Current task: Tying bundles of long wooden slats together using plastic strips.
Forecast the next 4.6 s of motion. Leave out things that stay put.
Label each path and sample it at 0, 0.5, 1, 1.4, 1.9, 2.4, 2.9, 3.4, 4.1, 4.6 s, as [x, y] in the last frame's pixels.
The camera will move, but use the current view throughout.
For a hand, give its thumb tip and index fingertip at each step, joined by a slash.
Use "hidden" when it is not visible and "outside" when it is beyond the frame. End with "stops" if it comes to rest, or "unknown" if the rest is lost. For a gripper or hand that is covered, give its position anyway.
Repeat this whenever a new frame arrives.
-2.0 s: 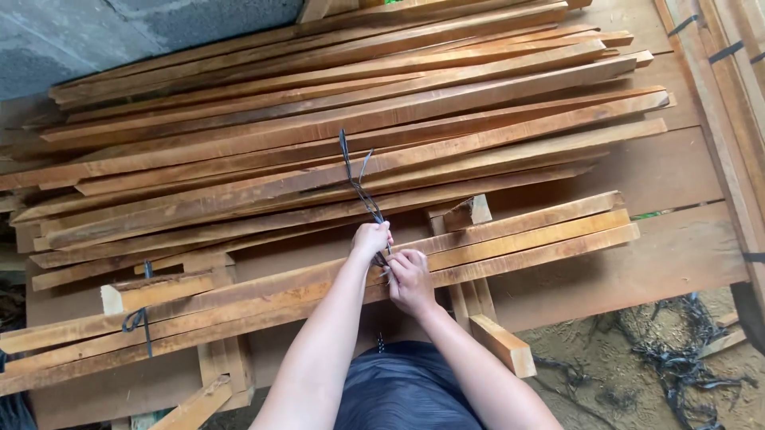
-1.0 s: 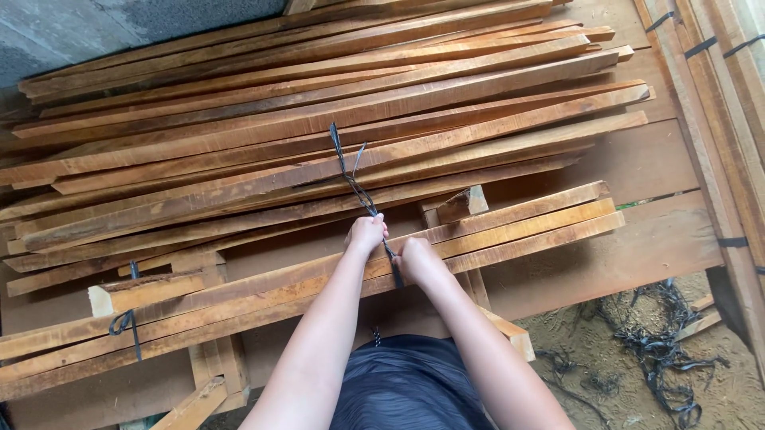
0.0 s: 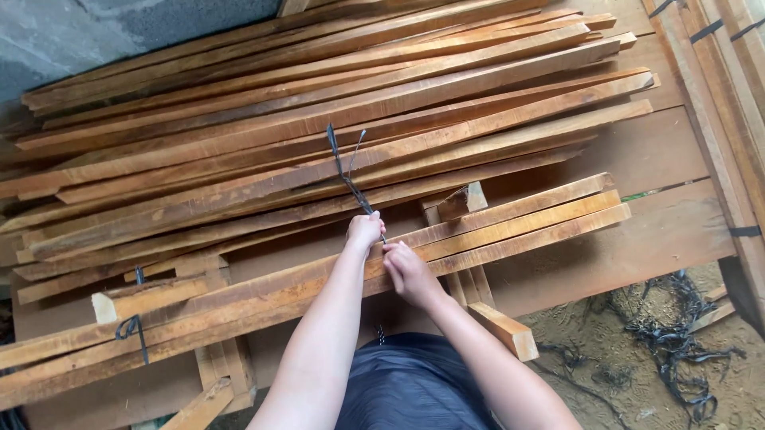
black plastic strip: [379, 227] [353, 242] [358, 233] [355, 237] [367, 238] stops
left hand: [377, 216]/[385, 231] [364, 217]/[365, 233] [369, 240]/[381, 225] [372, 239]/[379, 235] [367, 242]/[371, 237] [381, 238]/[380, 233] [383, 236]/[384, 233] [383, 237]/[381, 233] [384, 232]/[382, 235] [378, 222]/[372, 228]
right hand: [383, 261]/[387, 268] [370, 230]/[375, 230] [375, 228]/[377, 241] [376, 235]/[376, 242] [380, 231]/[380, 240] [384, 227]/[384, 232] [388, 236]/[380, 232] [387, 240]/[388, 246] [389, 240]/[398, 242] [390, 262]/[398, 268]

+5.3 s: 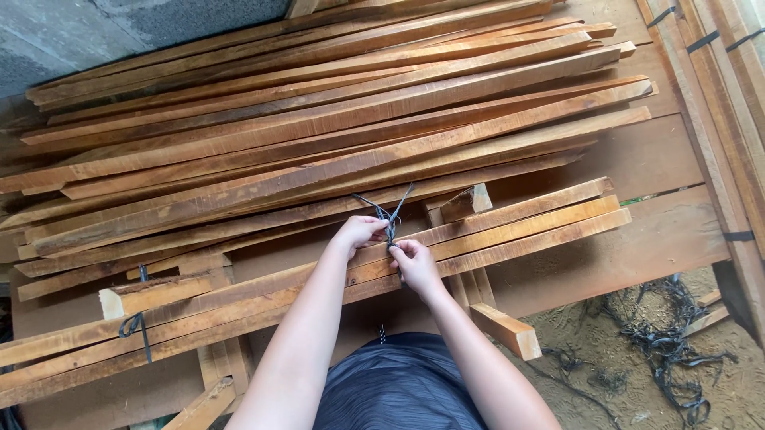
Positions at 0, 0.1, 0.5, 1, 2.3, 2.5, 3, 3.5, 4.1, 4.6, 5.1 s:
bundle of wooden slats: [311, 293] [311, 293] [311, 293] [311, 293] [311, 293] [317, 290] [313, 292] [316, 296] [312, 298] [295, 299] [266, 311]
black plastic strip: [390, 235] [390, 236] [387, 236] [390, 242] [373, 225] [373, 225] [361, 253] [362, 278] [360, 265] [326, 270] [209, 352]
left hand: [387, 222]/[385, 225] [385, 222]/[383, 226] [382, 220]/[379, 222] [380, 220]/[380, 225] [376, 239]/[377, 236] [355, 280]/[350, 249] [345, 310]/[336, 252] [347, 309]/[336, 255] [346, 312]/[335, 256] [349, 295]/[332, 257] [129, 351]/[139, 340]
right hand: [393, 249]/[391, 252] [393, 247]/[388, 247] [396, 249]/[391, 253] [392, 259]/[389, 264] [402, 198]/[402, 194] [363, 251]/[363, 238] [366, 308]/[349, 250] [365, 309]/[347, 252] [362, 311]/[344, 254] [357, 311]/[340, 253] [225, 319]/[239, 287]

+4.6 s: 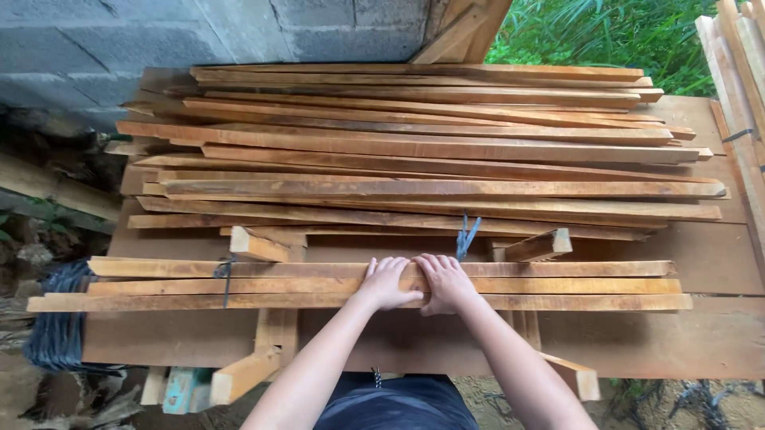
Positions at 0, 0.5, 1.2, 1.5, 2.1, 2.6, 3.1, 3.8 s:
bundle of wooden slats: [371, 285] [348, 287] [328, 287] [329, 302] [338, 323] [345, 343] [391, 333] [411, 332]
black plastic strip: [463, 245] [378, 273] [317, 271] [279, 309] [334, 353] [336, 400] [476, 370] [524, 373]
left hand: [418, 297]/[407, 260] [235, 282]/[242, 275] [207, 276]/[227, 301] [162, 300]/[205, 305] [249, 371]/[247, 370] [305, 406]/[306, 397] [454, 357]/[455, 302] [480, 345]/[463, 314]
right hand: [424, 313]/[419, 258] [309, 284]/[323, 261] [292, 290]/[326, 268] [288, 314]/[320, 277] [303, 339]/[316, 297] [319, 336]/[327, 316] [500, 347]/[483, 345] [517, 319]/[487, 320]

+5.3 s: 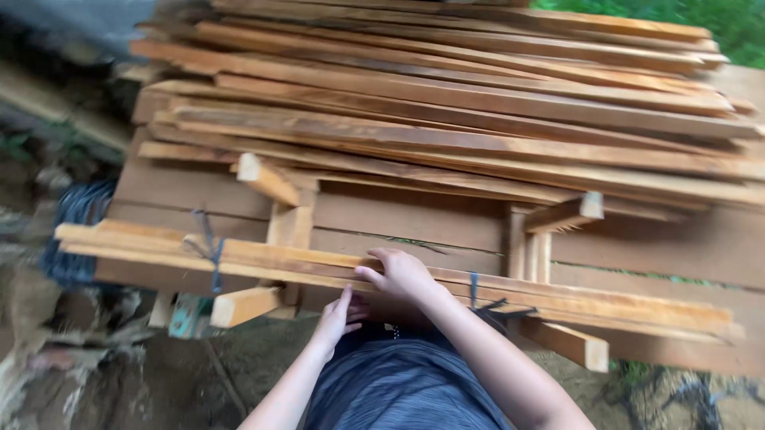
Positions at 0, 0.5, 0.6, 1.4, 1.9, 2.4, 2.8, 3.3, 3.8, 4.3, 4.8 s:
bundle of wooden slats: [388, 277] [344, 274] [348, 273] [367, 276] [369, 283] [385, 289] [396, 291] [400, 290] [400, 284] [396, 291] [398, 292]
black plastic strip: [477, 303] [480, 299] [483, 299] [504, 311] [489, 313] [472, 316] [476, 314] [477, 313] [475, 319] hidden hidden
left hand: [350, 282]/[358, 302] [300, 250]/[327, 262] [303, 247]/[329, 261] [297, 247]/[320, 268] [297, 268]/[319, 271] [384, 290]/[388, 282] [391, 291]/[373, 276] [389, 285]/[377, 282] [385, 298]/[374, 265] [374, 313]/[371, 262] [370, 316]/[372, 264]
right hand: [364, 270]/[374, 255] [309, 264]/[337, 271] [308, 264]/[338, 267] [373, 256]/[391, 248] [383, 271]/[406, 264] [427, 263]/[444, 279] [427, 288]/[441, 276] [428, 287]/[436, 285] [423, 302]/[436, 265] [421, 318]/[435, 267] [418, 323]/[435, 271]

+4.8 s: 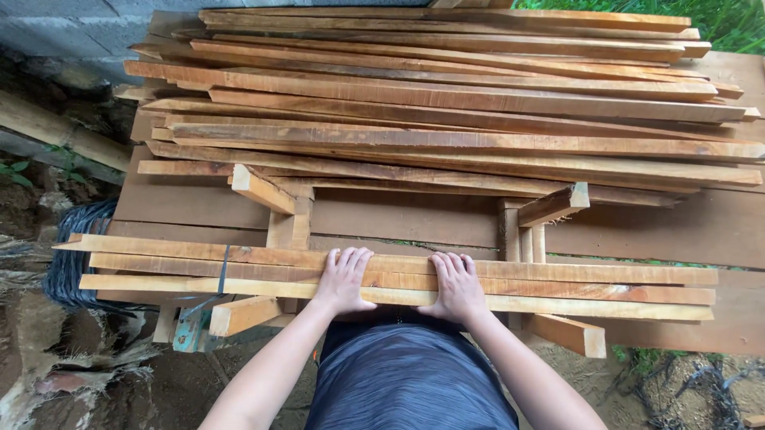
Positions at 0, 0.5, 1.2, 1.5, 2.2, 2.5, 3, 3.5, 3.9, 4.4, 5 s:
bundle of wooden slats: [397, 279] [405, 284] [416, 275] [407, 277] [399, 282] [380, 285] [370, 286] [368, 286] [378, 288] [376, 285] [397, 297]
black plastic strip: hidden hidden [480, 294] [470, 295] [472, 279] [463, 281] [454, 274] [454, 328] [462, 308] [469, 299] [477, 288]
left hand: [371, 306]/[371, 254] [390, 301]/[379, 254] [541, 280]/[513, 260] [524, 303]/[508, 256] [379, 311]/[381, 317] [305, 268]/[328, 275] [303, 265]/[320, 271] [308, 262]/[323, 280] [335, 300]/[339, 300] [336, 307]/[341, 293] [425, 343]/[425, 343]
right hand: [418, 309]/[432, 257] [425, 306]/[444, 266] [551, 279]/[515, 282] [526, 276]/[505, 281] [414, 278]/[419, 268] [333, 267]/[357, 268] [312, 273]/[349, 266] [355, 266]/[371, 256] [403, 283]/[427, 274] [409, 305]/[429, 269] [441, 312]/[451, 307]

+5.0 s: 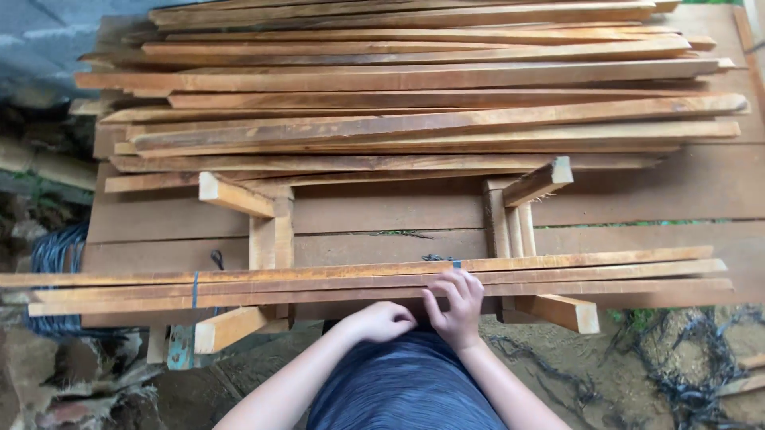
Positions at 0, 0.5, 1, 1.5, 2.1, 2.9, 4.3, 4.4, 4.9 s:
bundle of wooden slats: [377, 282] [394, 274] [398, 280] [394, 283] [368, 285] [358, 292] [352, 247] [354, 240] [368, 241]
black plastic strip: [454, 264] [446, 248] [464, 277] [460, 277] [454, 277] hidden [437, 221] [438, 215] [444, 217]
left hand: [411, 323]/[411, 324] [522, 260]/[509, 252] [527, 248]/[502, 260] [512, 268]/[502, 258] [338, 292]/[346, 322] [319, 283]/[339, 282] [323, 236]/[341, 248] [321, 235]/[336, 248] [270, 230]/[289, 252]
right hand: [421, 292]/[430, 286] [530, 271]/[510, 280] [538, 263]/[502, 257] [534, 263]/[500, 272] [364, 285]/[385, 268] [332, 285]/[356, 279] [378, 270]/[380, 218] [384, 258]/[387, 229] [488, 243]/[473, 269]

